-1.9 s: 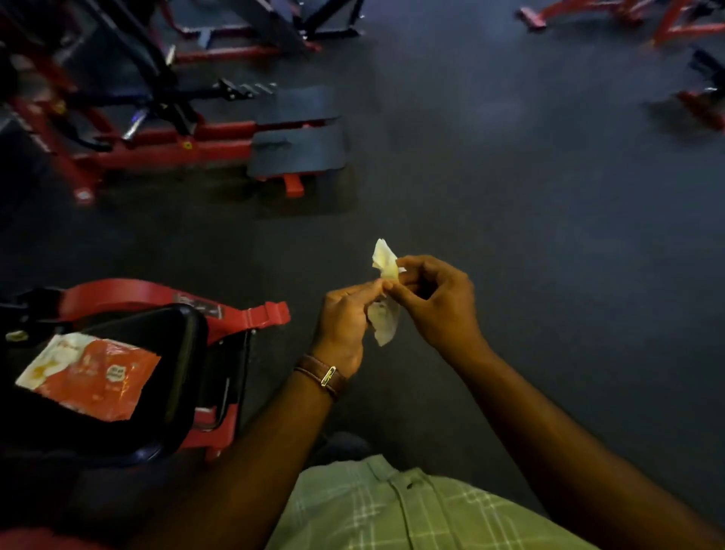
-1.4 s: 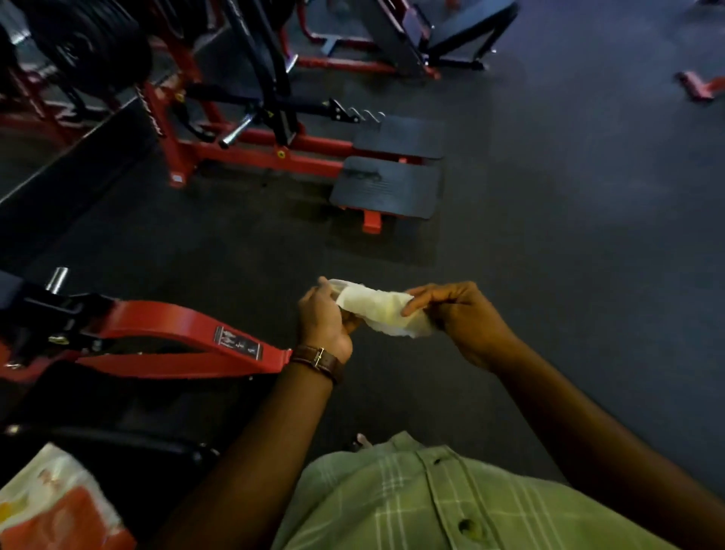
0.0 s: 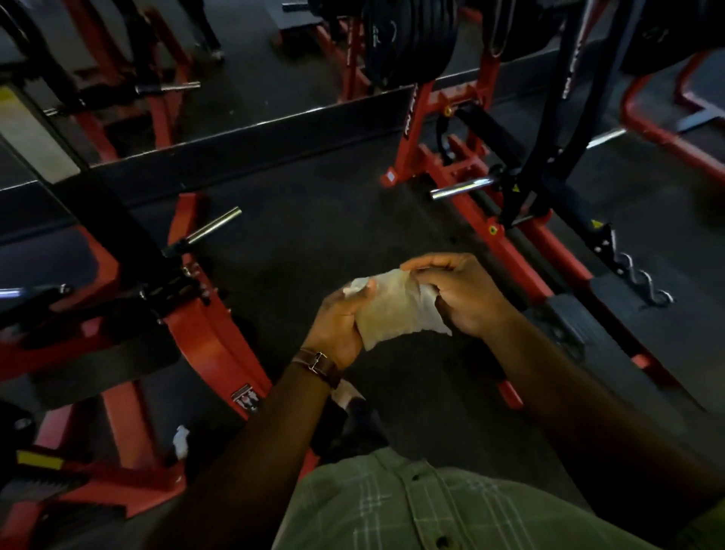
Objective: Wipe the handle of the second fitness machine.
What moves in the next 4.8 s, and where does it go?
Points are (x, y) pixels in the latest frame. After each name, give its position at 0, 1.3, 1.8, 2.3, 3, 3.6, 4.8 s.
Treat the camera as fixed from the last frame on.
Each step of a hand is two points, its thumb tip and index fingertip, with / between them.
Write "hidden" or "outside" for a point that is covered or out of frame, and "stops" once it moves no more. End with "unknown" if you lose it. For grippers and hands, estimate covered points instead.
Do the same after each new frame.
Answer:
white wet wipe: (397, 306) (260, 92) (185, 97) (87, 104) (32, 53) (75, 81) (50, 74)
left hand: (371, 281)/(378, 277) (247, 112)/(255, 98) (177, 100)/(176, 97) (62, 112)/(55, 108) (12, 67)/(5, 63) outside (2, 68)/outside
right hand: (415, 269)/(403, 262) (243, 79)/(243, 78) (188, 86)/(188, 79) (83, 100)/(78, 106) (40, 58)/(19, 56) (70, 75)/(60, 76) (42, 62)/(27, 65)

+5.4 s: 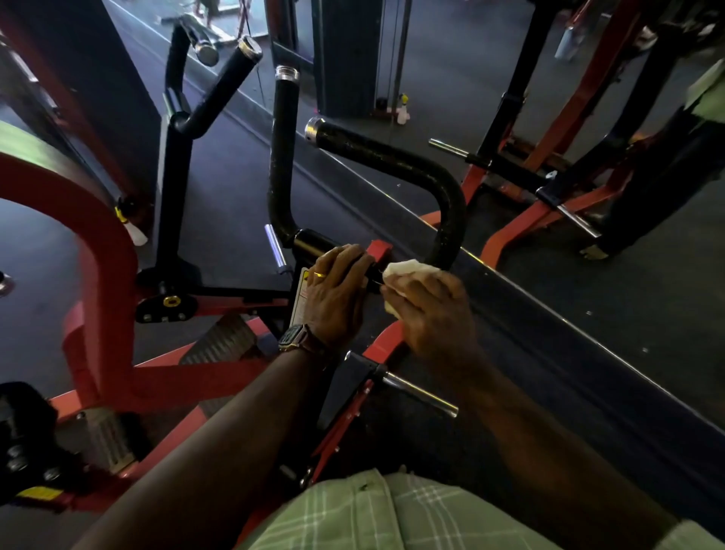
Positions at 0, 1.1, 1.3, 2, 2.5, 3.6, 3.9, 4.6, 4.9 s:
white wet wipe: (404, 276) (421, 265) (416, 307) (416, 258) (443, 250) (428, 247) (446, 266) (445, 228) (427, 253)
left hand: (367, 284)/(366, 257) (372, 265)/(375, 262) (384, 264)/(383, 272) (379, 267)/(384, 263) (401, 263)/(381, 286) (405, 250)/(394, 253) (403, 255)/(391, 251) (401, 250)/(392, 257) (404, 251)/(392, 260)
right hand: (400, 296)/(393, 279) (432, 280)/(426, 264) (414, 303)/(417, 303) (436, 245)/(426, 233) (451, 245)/(440, 227) (424, 246)/(426, 256) (442, 262)/(444, 266) (486, 174)/(423, 209) (458, 240)/(420, 252)

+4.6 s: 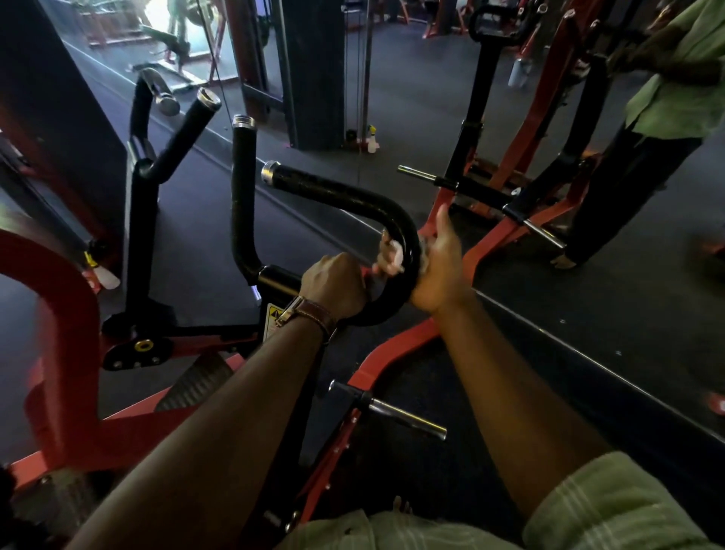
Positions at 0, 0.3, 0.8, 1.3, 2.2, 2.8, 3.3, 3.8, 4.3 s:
white wet wipe: (401, 256) (384, 282) hidden hidden (416, 242) (371, 179) (364, 201) (357, 220) (356, 209)
left hand: (363, 280)/(355, 287) (366, 281)/(356, 290) (369, 281)/(359, 285) (367, 278)/(355, 286) (348, 234)/(354, 258) (341, 236)/(347, 252) (346, 236)/(344, 255) (337, 242)/(339, 254) (345, 241)/(342, 254)
right hand: (434, 204)/(378, 240) (414, 267)/(376, 282) (401, 259)/(405, 245) (402, 256)/(404, 215) (396, 209)/(369, 224) (366, 199)/(357, 184) (375, 190)/(363, 182) (371, 205)/(352, 222) (367, 213)/(349, 180)

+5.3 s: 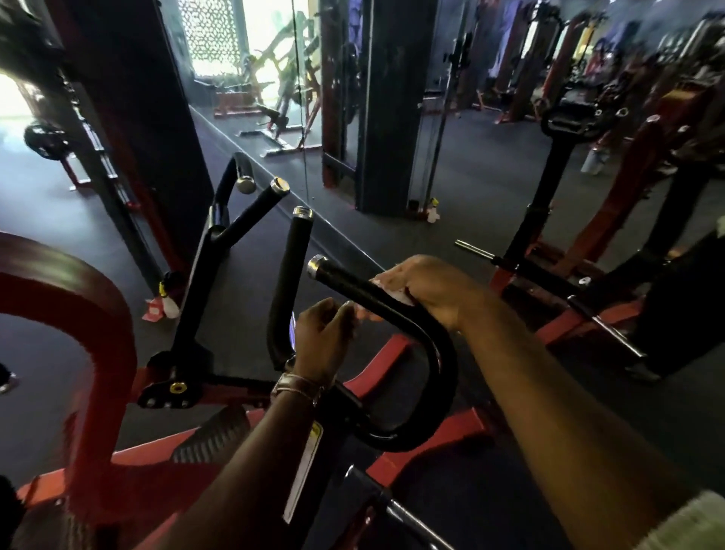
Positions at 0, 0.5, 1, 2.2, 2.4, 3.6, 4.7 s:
white wet wipe: (394, 295) hidden hidden hidden hidden (344, 271) (313, 252)
left hand: (348, 306)/(353, 324) (341, 304)/(354, 324) (334, 302)/(348, 324) (290, 280)/(345, 316) (290, 281)/(332, 323) (283, 289)/(336, 317) (320, 326)/(310, 337)
right hand: (383, 291)/(379, 308) (373, 289)/(370, 294) (374, 324)/(377, 286) (326, 302)/(327, 266) (325, 297)/(330, 263) (330, 267)/(317, 256) (312, 247)/(317, 260)

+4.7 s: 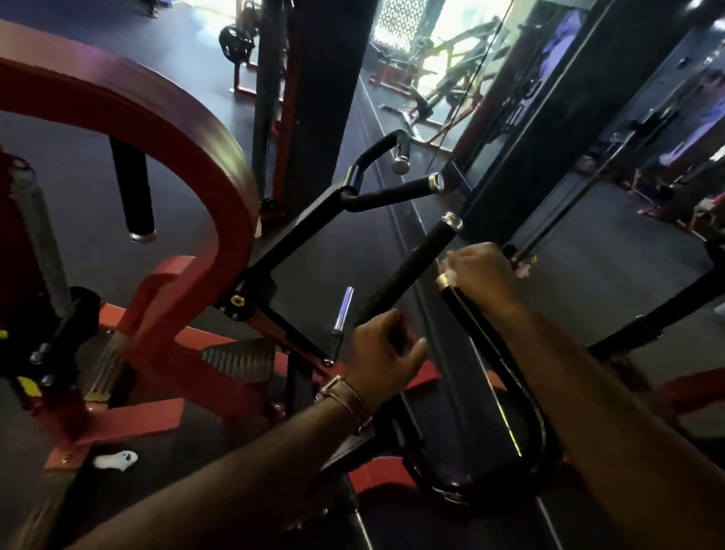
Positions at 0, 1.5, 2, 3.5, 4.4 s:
white wet wipe: (445, 265) (355, 314) (376, 319) hidden (399, 284)
left hand: (416, 339)/(402, 343) (380, 372)/(379, 358) (380, 371)/(384, 361) (379, 370)/(386, 356) (359, 343)/(388, 316)
right hand: (447, 261)/(444, 275) (354, 314)/(359, 310) (373, 325)/(379, 323) (347, 297)/(350, 302) (397, 285)/(399, 291)

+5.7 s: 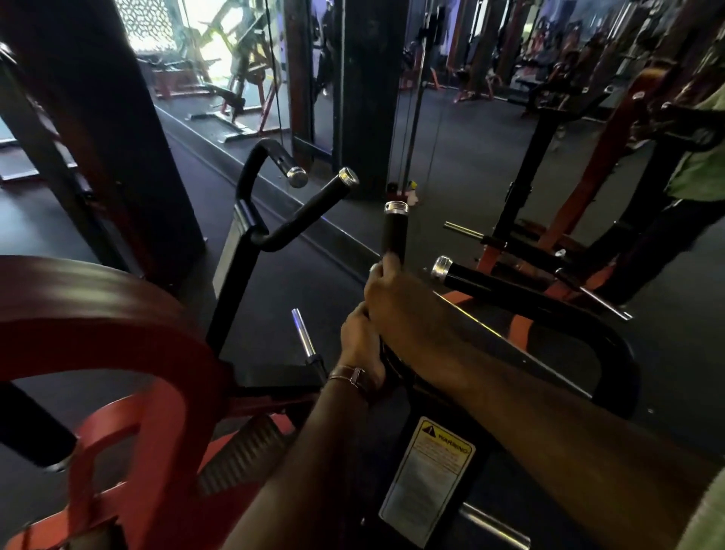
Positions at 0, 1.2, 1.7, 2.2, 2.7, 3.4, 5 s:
white wet wipe: (375, 269) (384, 245) (391, 245) (387, 230) (384, 215) (379, 244) (411, 221)
left hand: (378, 304)/(387, 302) (380, 308)/(393, 315) (382, 312)/(397, 315) (382, 273)/(392, 280) (380, 279)/(398, 292) (380, 252)/(404, 270) (378, 260)/(390, 265)
right hand: (375, 287)/(380, 275) (387, 248)/(398, 228) (392, 258)/(400, 238) (377, 254)/(386, 242) (381, 225)/(378, 225) (388, 236)/(382, 240) (408, 227)/(408, 231)

